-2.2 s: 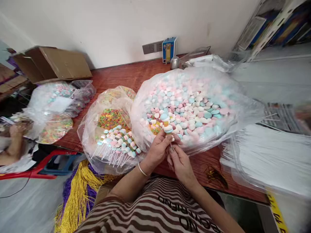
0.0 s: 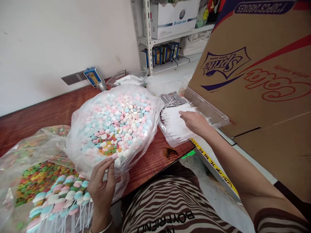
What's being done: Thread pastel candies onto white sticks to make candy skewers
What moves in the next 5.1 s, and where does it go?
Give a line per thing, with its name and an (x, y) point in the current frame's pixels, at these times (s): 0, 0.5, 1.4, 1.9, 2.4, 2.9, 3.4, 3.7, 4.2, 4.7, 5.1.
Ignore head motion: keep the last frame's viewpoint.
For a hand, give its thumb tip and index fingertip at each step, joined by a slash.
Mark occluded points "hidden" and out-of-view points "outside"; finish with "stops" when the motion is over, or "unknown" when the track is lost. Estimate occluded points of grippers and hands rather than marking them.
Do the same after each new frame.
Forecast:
white stick: hidden hidden (126, 147) (152, 131) (152, 132) (147, 135) (144, 139) (144, 139) (126, 141) (127, 142) (129, 146)
pink and white marshmallow: hidden hidden hidden hidden hidden hidden hidden (124, 125) (120, 135) (122, 138) (124, 142)
left hand: (113, 164)/(115, 160) (129, 164)/(133, 159) (122, 148)/(124, 145) (129, 155)/(134, 146) (120, 134)/(122, 135) (123, 127)/(123, 128) (124, 129)/(124, 130) (124, 128)/(124, 125) (125, 137)/(122, 132) (126, 138)/(124, 136) (127, 144)/(126, 140)
right hand: (181, 118)/(179, 116) (177, 119)/(173, 113) (134, 149)/(129, 143) (148, 131)/(145, 130) (153, 136)/(148, 135) (148, 140)/(144, 140) (146, 143)/(142, 144) (146, 143)/(140, 139) (134, 149)/(125, 141) (134, 149)/(127, 142) (133, 151)/(126, 144)

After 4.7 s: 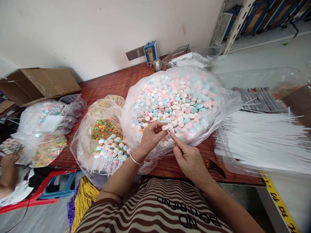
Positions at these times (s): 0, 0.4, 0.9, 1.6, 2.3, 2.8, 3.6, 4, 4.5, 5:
white stick: (170, 134) (170, 138) (179, 139) (174, 142) (168, 141) (165, 143) (165, 143) (168, 142) stops
pink and white marshmallow: (166, 127) (166, 132) (176, 134) (170, 137) (164, 137) (161, 138) (161, 139) (164, 137) stops
left hand: (171, 131)/(168, 126) (169, 136)/(169, 130) (153, 119)/(155, 119) (146, 126)/(150, 126) (151, 124)/(152, 120) (154, 130)/(155, 125) (154, 129)/(154, 121) (151, 126)/(154, 126) (156, 126)/(156, 124) (153, 123)/(153, 123)
right hand: (175, 145)/(169, 133) (173, 146)/(167, 135) (178, 140)/(177, 138) (173, 142)/(171, 140) (167, 142)/(165, 140) (165, 145)/(162, 144) (165, 145)/(162, 144) (168, 143)/(165, 142) stops

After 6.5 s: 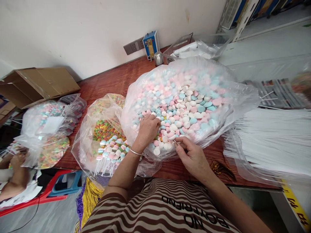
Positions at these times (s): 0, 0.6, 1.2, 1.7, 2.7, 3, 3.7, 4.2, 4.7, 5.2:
pink and white marshmallow: (173, 138) (169, 140) (173, 138) (178, 134) (177, 137) (177, 137) (176, 137) (177, 137) (174, 137) (173, 137)
small reddish ring candy: hidden (163, 131) (171, 134) (177, 130) (175, 131) (175, 131) (174, 132) (175, 132) (171, 132) (170, 133)
blue and white marshmallow: hidden hidden hidden hidden hidden hidden hidden (164, 118) (164, 121) (166, 125)
left hand: (158, 124)/(159, 126) (164, 131)/(162, 129) (173, 136)/(169, 135) (157, 118)/(160, 118) (157, 115)/(159, 114) (157, 115)/(161, 113) (162, 120)/(164, 120) (163, 120)/(167, 116) (168, 125)/(166, 118) (167, 129)/(166, 123)
right hand: (176, 145)/(173, 143) (173, 147)/(170, 146) (175, 144)/(173, 129) (179, 139)/(176, 131) (178, 141)/(174, 132) (178, 141)/(174, 132) (177, 141)/(173, 133) (178, 141)/(174, 133) (177, 142)/(171, 132) (176, 142)/(171, 132)

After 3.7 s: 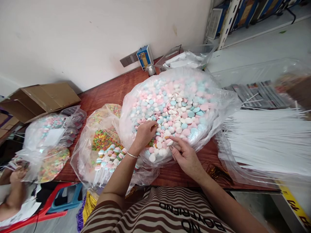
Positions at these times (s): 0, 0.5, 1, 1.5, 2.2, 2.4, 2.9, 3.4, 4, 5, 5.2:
white stick: (172, 147) (173, 147) (170, 147) (169, 148) (167, 145) (167, 144) (172, 147) (173, 147) (164, 153) (169, 150) (168, 150)
pink and white marshmallow: (170, 142) (170, 143) (167, 143) (166, 143) (165, 140) (166, 140) (168, 144) (170, 143) (161, 150) (166, 145) (165, 146)
blue and white marshmallow: hidden (159, 124) (157, 128) (159, 131) (161, 133) (163, 135) (167, 141) (168, 140) (159, 147) (164, 143) (164, 143)
small green ring candy: hidden hidden hidden hidden hidden hidden hidden (152, 141) (147, 136) (149, 138) (149, 138)
left hand: (156, 127)/(159, 127) (157, 127)/(161, 123) (161, 132)/(159, 124) (161, 135)/(160, 130) (163, 136)/(162, 132) (159, 134)/(158, 127) (144, 133)/(147, 133) (151, 140)/(153, 141) (147, 135)/(147, 135) (146, 137)/(151, 137) (149, 137)/(151, 138)
right hand: (171, 147)/(167, 139) (171, 147)/(167, 139) (170, 148)/(165, 138) (170, 148)/(164, 139) (167, 144)/(164, 137) (166, 144)/(165, 135) (170, 148)/(170, 144) (172, 147)/(172, 142) (164, 154)/(162, 149) (168, 151)/(169, 140) (167, 152)/(168, 142)

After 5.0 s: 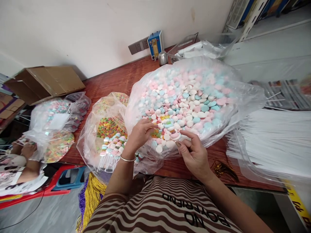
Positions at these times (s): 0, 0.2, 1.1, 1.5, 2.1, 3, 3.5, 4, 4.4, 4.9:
white stick: (178, 142) (177, 142) (170, 140) (172, 140) (172, 137) (187, 134) (184, 135) (183, 135) (177, 135) (176, 137)
pink and white marshmallow: (176, 137) (175, 137) (168, 135) (170, 136) (169, 133) (185, 130) (182, 132) (181, 131) (174, 131) (174, 133)
small reddish ring candy: hidden hidden (167, 131) (167, 131) (167, 129) (183, 126) (180, 128) (180, 127) (172, 128) (170, 129)
blue and white marshmallow: (174, 135) (174, 135) (165, 128) (165, 128) (165, 126) (180, 122) (178, 124) (177, 123) (170, 124) (170, 126)
small green ring candy: (157, 129) (157, 129) (163, 123) (163, 122) (162, 122) (178, 118) (175, 120) (175, 120) (167, 120) (165, 122)
blue and white marshmallow: hidden hidden hidden hidden hidden (172, 110) (171, 114) (172, 116) (165, 117) (167, 119)
left hand: (155, 128)/(159, 128) (157, 128)/(159, 129) (161, 120)/(165, 123) (161, 116)/(165, 123) (155, 114)/(165, 115) (176, 113)/(174, 108) (175, 118)/(172, 112) (173, 120)/(174, 115) (164, 110)/(166, 114) (163, 115)/(167, 113)
right hand: (178, 142)/(179, 132) (177, 143)/(178, 134) (170, 141)/(174, 141) (174, 143)/(171, 147) (175, 138)/(172, 141) (190, 137)/(186, 137) (186, 138)/(182, 139) (183, 137)/(181, 138) (179, 137)/(176, 139) (176, 139)/(174, 141)

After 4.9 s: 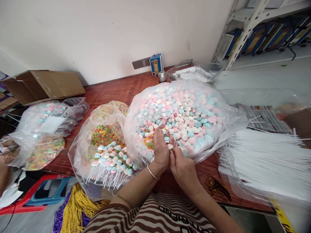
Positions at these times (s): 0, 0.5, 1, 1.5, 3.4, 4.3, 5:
white stick: (172, 150) (169, 155) (167, 155) (160, 159) hidden hidden hidden
pink and white marshmallow: (170, 146) (168, 152) (165, 151) (158, 154) hidden hidden hidden
blue and white marshmallow: (167, 139) (166, 144) (161, 142) (156, 146) hidden hidden hidden
small green ring candy: (162, 134) (161, 135) (159, 137) (155, 142) hidden hidden hidden
blue and white marshmallow: (164, 132) (161, 134) (157, 131) (154, 138) hidden hidden hidden
white stick: hidden hidden hidden hidden hidden (228, 150) (181, 153)
left hand: (161, 128)/(165, 127) (161, 133)/(158, 124) (141, 139)/(159, 132) (159, 152)/(149, 135) (131, 148)/(129, 140) (176, 157)/(179, 151) (175, 148)/(175, 134)
right hand: (172, 152)/(170, 154) (170, 159)/(169, 162) (168, 158)/(167, 164) (159, 164)/(160, 168) (256, 164)/(251, 161) (244, 167)/(232, 160) (190, 167)/(184, 157)

